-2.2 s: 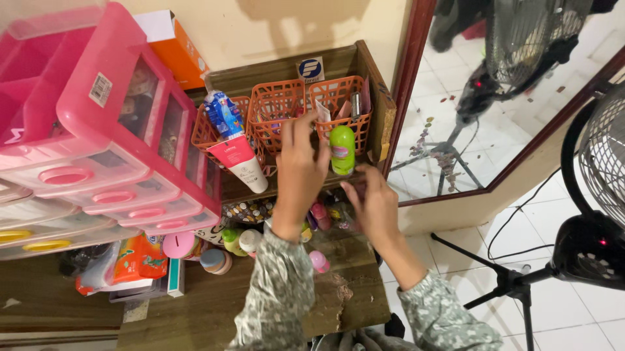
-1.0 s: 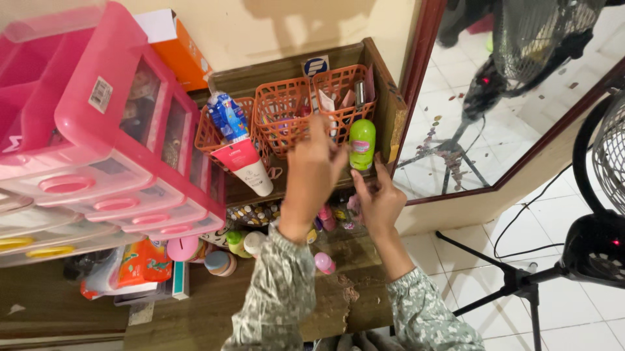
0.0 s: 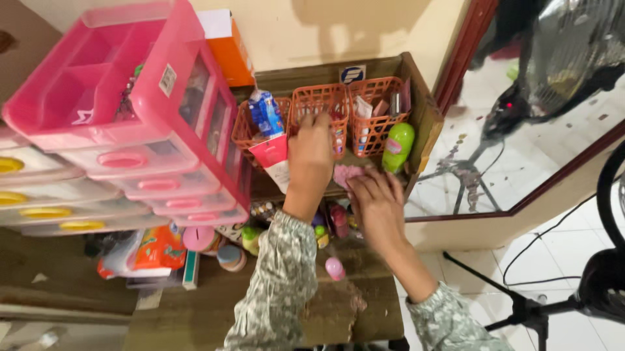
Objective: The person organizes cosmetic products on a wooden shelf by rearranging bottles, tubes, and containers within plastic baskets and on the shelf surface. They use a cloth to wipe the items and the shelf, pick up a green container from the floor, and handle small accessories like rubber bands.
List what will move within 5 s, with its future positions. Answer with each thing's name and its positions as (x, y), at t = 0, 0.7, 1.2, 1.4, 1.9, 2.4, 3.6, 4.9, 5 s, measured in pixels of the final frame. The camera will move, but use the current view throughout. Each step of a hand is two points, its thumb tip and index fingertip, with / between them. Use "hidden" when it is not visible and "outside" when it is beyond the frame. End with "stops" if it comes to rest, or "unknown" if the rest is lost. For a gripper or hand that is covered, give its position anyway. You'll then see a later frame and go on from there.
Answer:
orange basket with small cosmetics: (321, 117) (315, 71) (312, 78) (314, 79) (314, 83) (315, 84) (322, 96) (320, 114) (320, 114)
pink cloth: (350, 175) (339, 142) (335, 139) hidden hidden hidden (342, 151) (353, 167) (342, 170)
left hand: (328, 131)/(327, 120) (330, 89)/(325, 79) (328, 95)/(321, 87) (329, 94)/(323, 87) (324, 98)/(324, 88) (328, 99)/(323, 91) (330, 110)/(329, 105) (322, 188)/(323, 185) (319, 185)/(320, 184)
right hand: (354, 191)/(356, 177) (299, 158)/(307, 130) (310, 163)/(315, 140) (300, 148)/(309, 144) (301, 152)/(308, 136) (303, 147)/(314, 146) (326, 181)/(317, 168) (360, 195)/(346, 180) (350, 204)/(334, 185)

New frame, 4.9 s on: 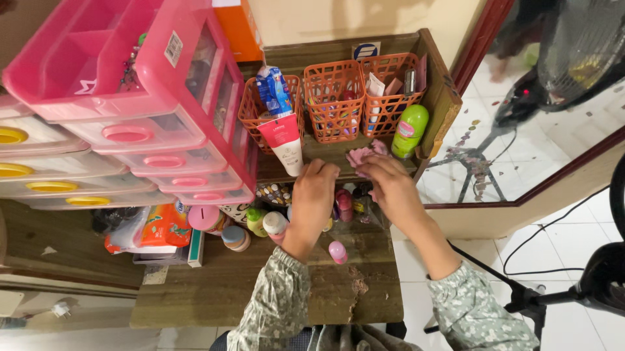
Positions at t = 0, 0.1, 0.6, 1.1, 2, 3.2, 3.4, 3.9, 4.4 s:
orange basket with round Onda tub: (268, 114) (268, 114) (268, 114) (268, 114) (268, 114) (268, 114) (268, 114) (268, 114) (285, 116)
pink cloth: (367, 156) (355, 158) (334, 156) (334, 154) (340, 162) (343, 150) (375, 153) (396, 166) (337, 148)
red and white tube: (284, 144) (284, 144) (284, 144) (284, 144) (284, 144) (293, 144) (353, 132) (389, 123) (382, 122)
left hand: (334, 175)/(335, 173) (331, 173)/(332, 171) (323, 166)/(322, 165) (315, 169)/(313, 171) (315, 263)/(317, 258) (311, 159)/(277, 142) (357, 162)/(329, 134) (397, 147)/(367, 121) (287, 137)/(268, 115)
right hand: (372, 185)/(359, 169) (361, 193)/(347, 173) (345, 190)/(329, 169) (346, 192)/(330, 168) (350, 183)/(332, 169) (348, 187)/(331, 160) (365, 195)/(353, 170) (401, 205)/(382, 184) (345, 181)/(325, 156)

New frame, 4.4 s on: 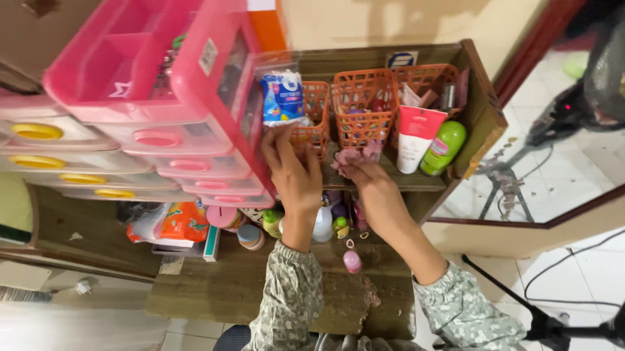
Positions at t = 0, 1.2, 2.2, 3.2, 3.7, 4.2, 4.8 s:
orange basket with round Onda tub: (305, 122) (301, 136) (296, 92) (302, 87) (301, 90) (306, 99) (303, 140)
pink cloth: (357, 157) (348, 161) hidden hidden (315, 160) (341, 163) (373, 166)
blue cotton bud packet: (282, 96) (280, 109) (265, 46) (268, 41) (269, 45) (277, 53) (284, 109)
left hand: (307, 144)/(289, 121) (312, 153)/(298, 137) (302, 108)/(282, 81) (306, 104)/(284, 79) (305, 106)/(284, 80) (312, 116)/(291, 89) (313, 156)/(300, 141)
right hand: (363, 191)/(344, 165) (340, 202)/(335, 173) (283, 176)/(278, 155) (282, 163)/(287, 139) (297, 197)/(287, 176) (295, 182)/(292, 167) (381, 196)/(368, 162)

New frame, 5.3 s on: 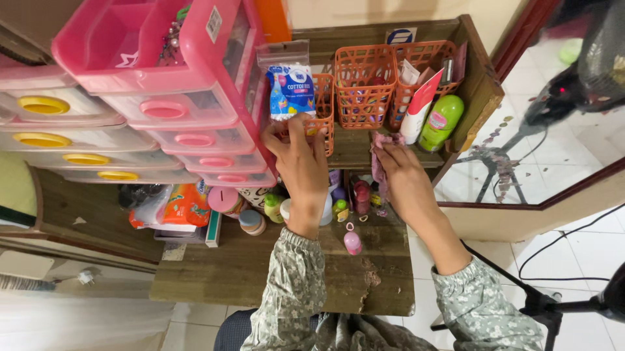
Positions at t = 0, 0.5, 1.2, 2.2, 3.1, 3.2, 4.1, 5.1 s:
orange basket with round Onda tub: (309, 115) (310, 96) stops
pink cloth: (384, 151) (356, 149) (347, 148) (349, 150) (352, 158) (352, 158) (340, 150) (404, 158)
blue cotton bud packet: (291, 89) (291, 70) (308, 67) (308, 53) (363, 62) stops
pink roll-on deodorant: (353, 243) (353, 243) (353, 243) (353, 243) (353, 243) (353, 243) (350, 239) (370, 218)
left hand: (320, 129)/(305, 116) (322, 109)/(308, 95) (290, 77)/(281, 27) (281, 50)/(276, 24) (323, 89)/(309, 68) (311, 114)/(298, 91) (347, 232)/(344, 219) (372, 231)/(359, 209)
right hand: (393, 179)/(378, 148) (363, 175)/(347, 149) (360, 188)/(340, 150) (357, 176)/(340, 148) (362, 174)/(345, 147) (361, 171)/(346, 144) (341, 178)/(331, 150) (408, 183)/(398, 155)

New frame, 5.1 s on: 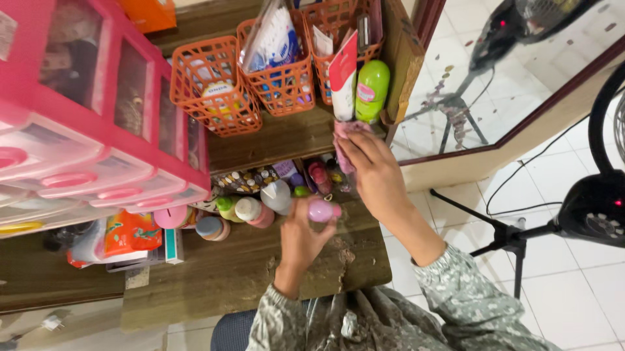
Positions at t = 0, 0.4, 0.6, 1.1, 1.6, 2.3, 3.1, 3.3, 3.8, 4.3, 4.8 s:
pink cloth: (349, 138) (351, 142) (356, 139) (357, 137) (358, 137) (350, 137) (340, 135) (343, 136) (299, 141) (289, 138) (265, 126)
red and white tube: (343, 78) (343, 78) (343, 78) (343, 78) (361, 59) (291, 99) (312, 83) stops
pink roll-on deodorant: (323, 211) (302, 106) (315, 100) (346, 86) stops
left hand: (333, 218)/(316, 198) (320, 116)/(286, 79) (329, 108)/(301, 66) (343, 94)/(305, 64) (354, 41)/(341, 47) (271, 87)/(259, 92) (322, 116)/(304, 99) (320, 116)/(306, 97) (277, 146)/(269, 131) (266, 205)/(268, 195) (313, 213)/(314, 204)
right hand: (358, 165)/(341, 137) (356, 170)/(343, 141) (370, 170)/(351, 141) (365, 166)/(352, 139) (366, 165)/(350, 136) (364, 163)/(345, 134) (353, 161)/(337, 134) (351, 166)/(334, 140) (309, 172)/(290, 145) (308, 165)/(281, 140) (276, 159)/(252, 135)

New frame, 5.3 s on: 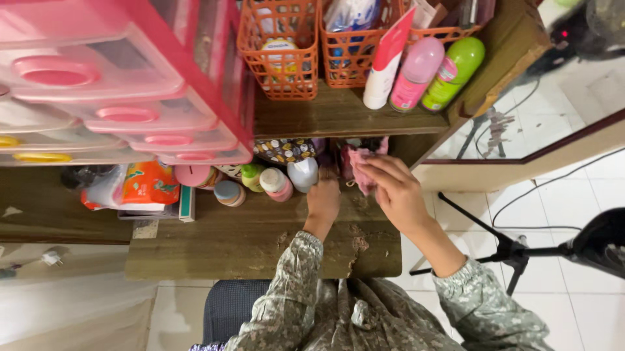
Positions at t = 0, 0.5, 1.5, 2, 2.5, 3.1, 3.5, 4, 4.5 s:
pink cloth: (364, 166) (375, 200) (360, 200) (359, 203) (364, 205) (361, 200) (366, 192) (384, 161) (376, 148)
red and white tube: (387, 60) (387, 60) (387, 60) (387, 60) (387, 60) (387, 60) (387, 60) (387, 60) (393, 44)
small yellow bottle with green cap: (329, 174) (330, 171) (304, 208) (304, 208) (304, 208) (304, 208) hidden hidden hidden
purple-capped bottle: (328, 160) (328, 160) (328, 160) (328, 160) (328, 160) (333, 156) (360, 166) (419, 92) (417, 90)
pink rubber band: (338, 194) (338, 194) (338, 194) (327, 194) (318, 193) hidden hidden hidden (346, 193)
left hand: (334, 188)/(332, 177) (339, 189)/(337, 163) (330, 214)/(326, 199) (332, 207)/(334, 188) (338, 207)/(334, 197) (332, 181)/(328, 158) (348, 181)/(337, 164) (419, 100)/(395, 61) (389, 48)/(376, 44)
right hand: (381, 180)/(364, 165) (366, 212)/(363, 203) (357, 202)/(352, 191) (360, 203)/(355, 193) (369, 206)/(361, 197) (368, 201)/(359, 191) (377, 196)/(367, 182) (389, 164)/(391, 141) (388, 163)/(389, 118)

